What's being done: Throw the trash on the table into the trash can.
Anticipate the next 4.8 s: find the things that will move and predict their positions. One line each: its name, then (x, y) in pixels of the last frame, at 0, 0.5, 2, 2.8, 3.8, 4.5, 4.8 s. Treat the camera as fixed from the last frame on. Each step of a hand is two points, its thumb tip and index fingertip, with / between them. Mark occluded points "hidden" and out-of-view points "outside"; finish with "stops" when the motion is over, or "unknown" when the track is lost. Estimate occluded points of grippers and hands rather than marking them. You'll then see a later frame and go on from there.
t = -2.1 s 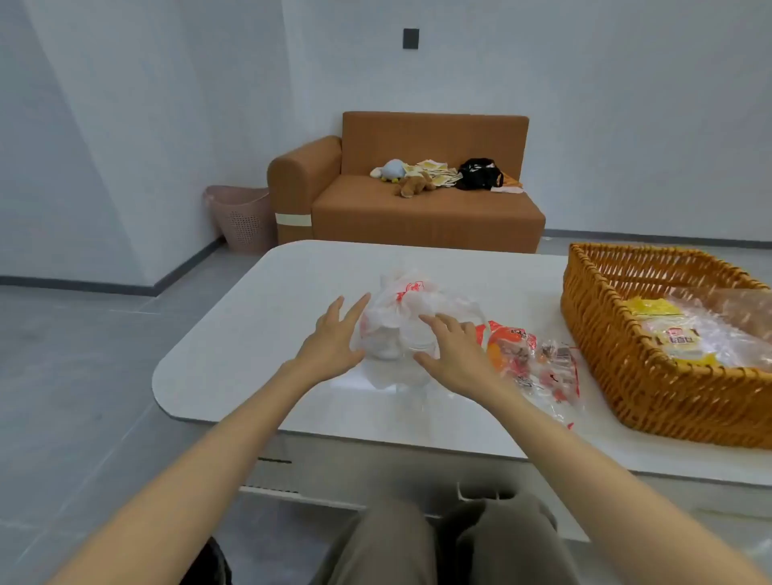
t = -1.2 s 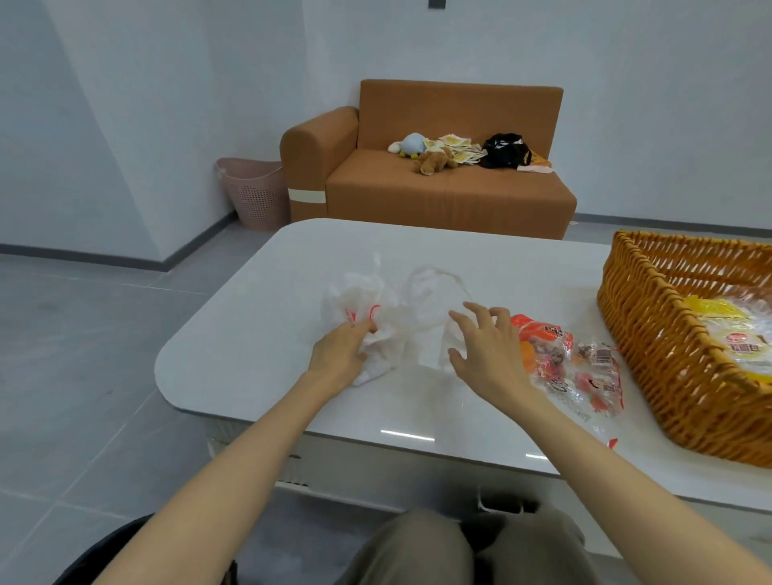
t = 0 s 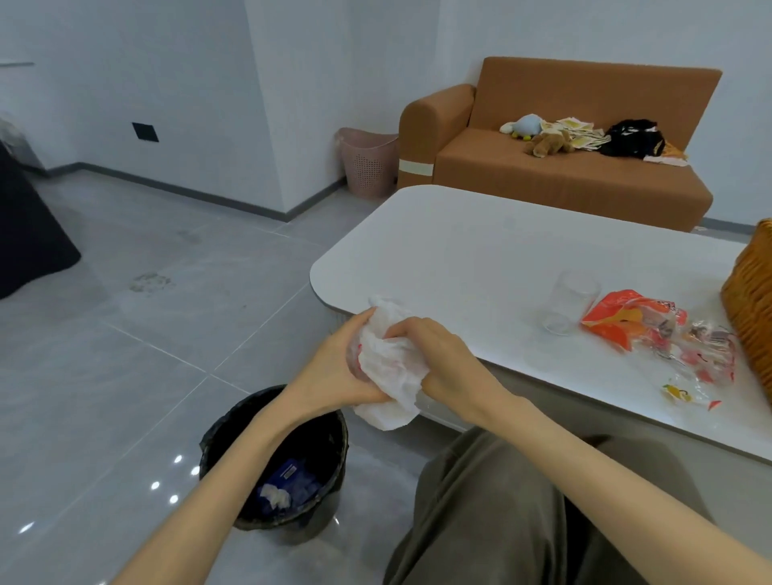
white plastic bag: (388, 362) (301, 416) (293, 467) stops
clear plastic cup: (569, 303) (569, 303) (569, 303) (558, 308) (559, 285) (431, 291) (293, 350)
red and clear empty wrapper: (661, 335) (661, 335) (661, 335) (661, 335) (655, 330) (532, 287) (395, 334)
left hand: (403, 381)/(398, 317) (301, 411)/(289, 411) (471, 341)/(471, 312) (525, 338)/(503, 297) (577, 316)/(546, 262) (454, 324)/(419, 274) (319, 380)/(282, 339)
right hand: (403, 355)/(383, 346) (349, 414)/(329, 386) (553, 330)/(545, 303) (560, 305)/(563, 269) (608, 334)/(624, 310) (528, 333)/(513, 291) (404, 384)/(377, 348)

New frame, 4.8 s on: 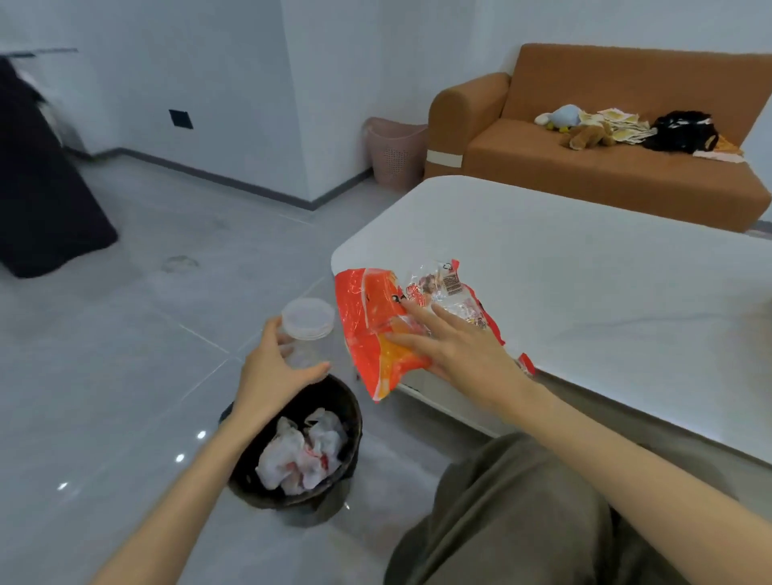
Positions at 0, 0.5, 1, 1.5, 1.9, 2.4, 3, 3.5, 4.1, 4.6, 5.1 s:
clear plastic cup: (306, 334) (264, 431) (257, 458) hidden hidden hidden hidden hidden hidden hidden hidden
red and clear empty wrapper: (410, 323) (333, 400) (303, 419) (289, 439) (298, 445) (298, 449) (292, 443) (294, 444) (301, 459) stops
left hand: (331, 366)/(295, 322) (286, 453)/(257, 427) (245, 436)/(235, 412) (271, 432)/(260, 402) (313, 469)/(329, 423) (317, 461)/(319, 427) (330, 459)/(322, 417) (336, 455)/(318, 420) (346, 371)/(344, 339) (616, 301)/(628, 254) outside
right hand: (417, 375)/(391, 337) (346, 439)/(319, 416) (315, 447)/(285, 428) (313, 469)/(290, 427) (346, 408)/(343, 387) (350, 413)/(341, 388) (350, 410)/(340, 389) (351, 411)/(342, 391) (402, 352)/(389, 330) (703, 324)/(688, 282) outside

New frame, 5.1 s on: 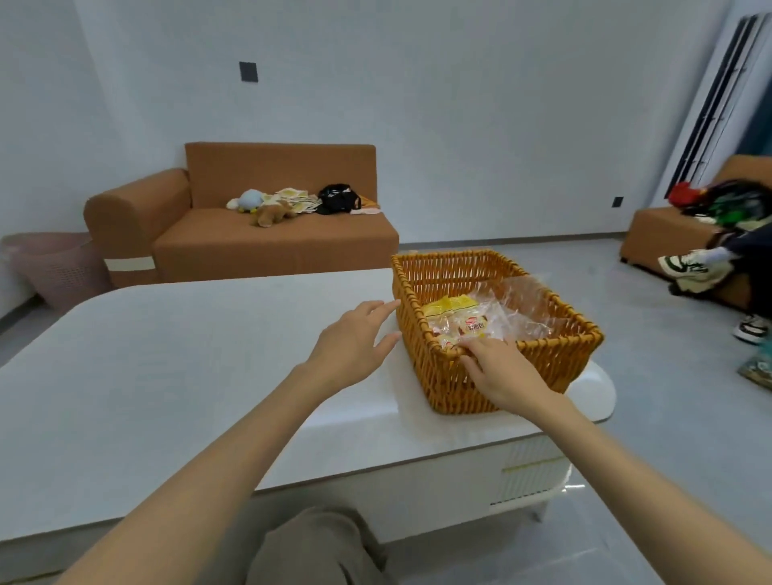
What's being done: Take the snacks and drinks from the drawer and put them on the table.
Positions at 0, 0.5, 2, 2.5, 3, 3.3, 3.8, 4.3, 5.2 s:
yellow and clear bread wrapper: (461, 321) (461, 321) (221, 316) (65, 428) (26, 483) outside outside outside outside
left hand: (400, 327)/(399, 291) (441, 318)/(428, 291) (255, 366)/(202, 218) (77, 484)/outside outside outside outside outside outside
right hand: (461, 353)/(459, 347) (473, 321)/(479, 292) (262, 265)/(254, 229) (133, 369)/(112, 330) (123, 431)/(90, 411) (40, 509)/(56, 455) outside outside outside

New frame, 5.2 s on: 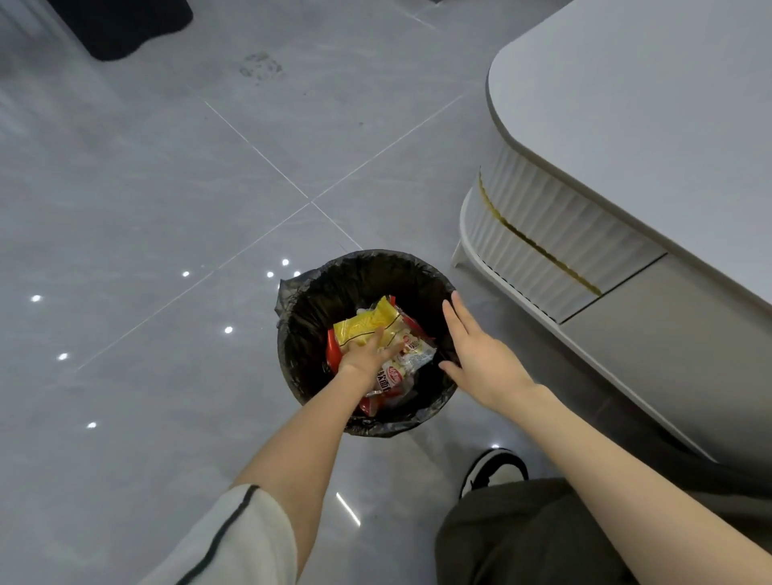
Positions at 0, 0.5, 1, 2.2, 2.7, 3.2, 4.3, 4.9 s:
yellow and clear bread wrapper: (384, 350) (382, 343) (414, 373) hidden hidden hidden hidden hidden
white table drawer: (688, 356) (688, 356) (688, 356) (688, 356) (732, 419) (746, 500) outside outside
orange snack packet: hidden hidden hidden hidden hidden hidden (770, 544) outside
left hand: (366, 380)/(403, 337) (368, 373)/(398, 317) (419, 339)/(435, 300) unknown
right hand: (443, 358)/(447, 299) (460, 346)/(452, 299) (531, 357)/(517, 302) unknown

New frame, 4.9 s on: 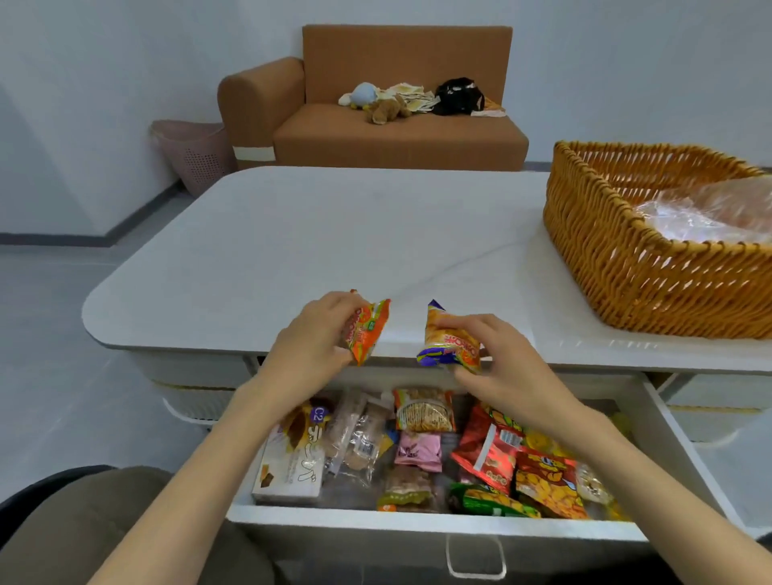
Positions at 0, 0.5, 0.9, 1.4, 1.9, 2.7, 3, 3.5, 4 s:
orange snack packet: (367, 329) (334, 303) (334, 275) stops
blue-edged snack packet: (448, 340) (385, 306) (372, 282) stops
clear packet of biscuits: (358, 434) (358, 434) (358, 434) (359, 436) (366, 433) (348, 428) (303, 351) (305, 320) (296, 300)
tan snack packet with pink packet: (423, 413) (423, 413) (423, 413) (412, 412) (426, 419) (447, 412) (447, 334) (381, 308) (368, 300)
left hand: (362, 346)/(369, 296) (333, 314)/(342, 286) (337, 329)/(340, 284) (372, 448)/(367, 389) (364, 464)/(368, 389) (345, 460)/(362, 375) (313, 385)/(311, 304) (301, 312)/(273, 289) (311, 322)/(324, 306)
right hand: (452, 366)/(433, 321) (398, 332)/(394, 311) (386, 330)/(381, 307) (409, 440)/(399, 390) (418, 453)/(416, 399) (446, 450)/(428, 394) (423, 361)/(431, 311) (365, 327)/(388, 274) (371, 316)/(368, 287)

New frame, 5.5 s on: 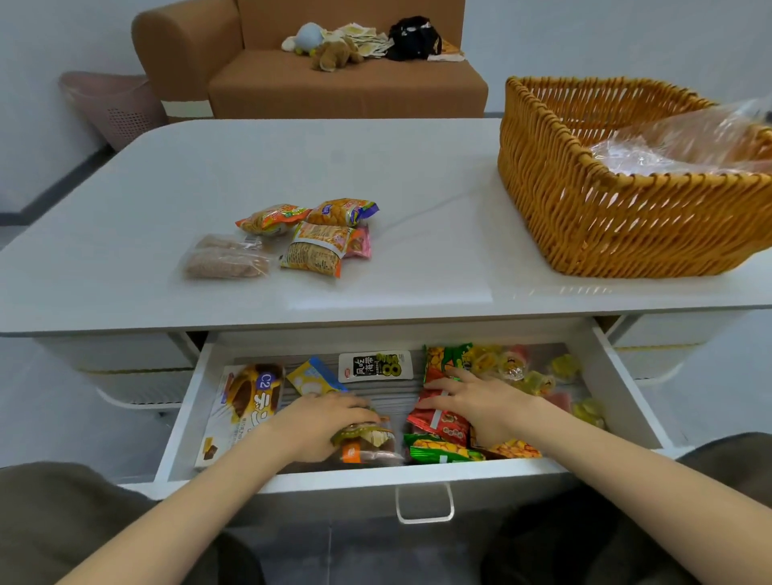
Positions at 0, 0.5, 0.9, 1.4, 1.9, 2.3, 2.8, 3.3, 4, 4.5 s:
clear packet of dark snack: (365, 439) (357, 378) (305, 299) (267, 279) (294, 271) (293, 239) (282, 241) stops
bright red snack packet: (440, 419) (440, 420) (430, 413) (411, 281) (384, 256) (360, 219) stops
green snack packet: (443, 451) (443, 451) (443, 451) (443, 451) (443, 451) (443, 451) (443, 451) (443, 451) (381, 415) (328, 382)
dark red and yellow snack packet: (513, 447) (513, 447) (513, 447) (513, 447) (513, 447) (513, 447) (513, 447) (513, 447) (462, 408) (443, 400)
left hand: (347, 436)/(387, 410) (360, 381)/(367, 374) (302, 291)/(303, 287) (281, 280)/(274, 275) (291, 288)/(288, 252) (292, 252)/(288, 219) (318, 262)/(326, 229) (420, 413)/(418, 387) (385, 427)/(371, 358) (343, 394)/(357, 335)
right hand: (471, 431)/(416, 396) (466, 436)/(424, 395) (440, 400)/(407, 392) (425, 279)/(427, 256) (386, 299)/(379, 258) (350, 267)/(350, 227) (416, 315)/(406, 300) (488, 437)/(483, 380) (457, 412)/(460, 346) (439, 398)/(456, 335)

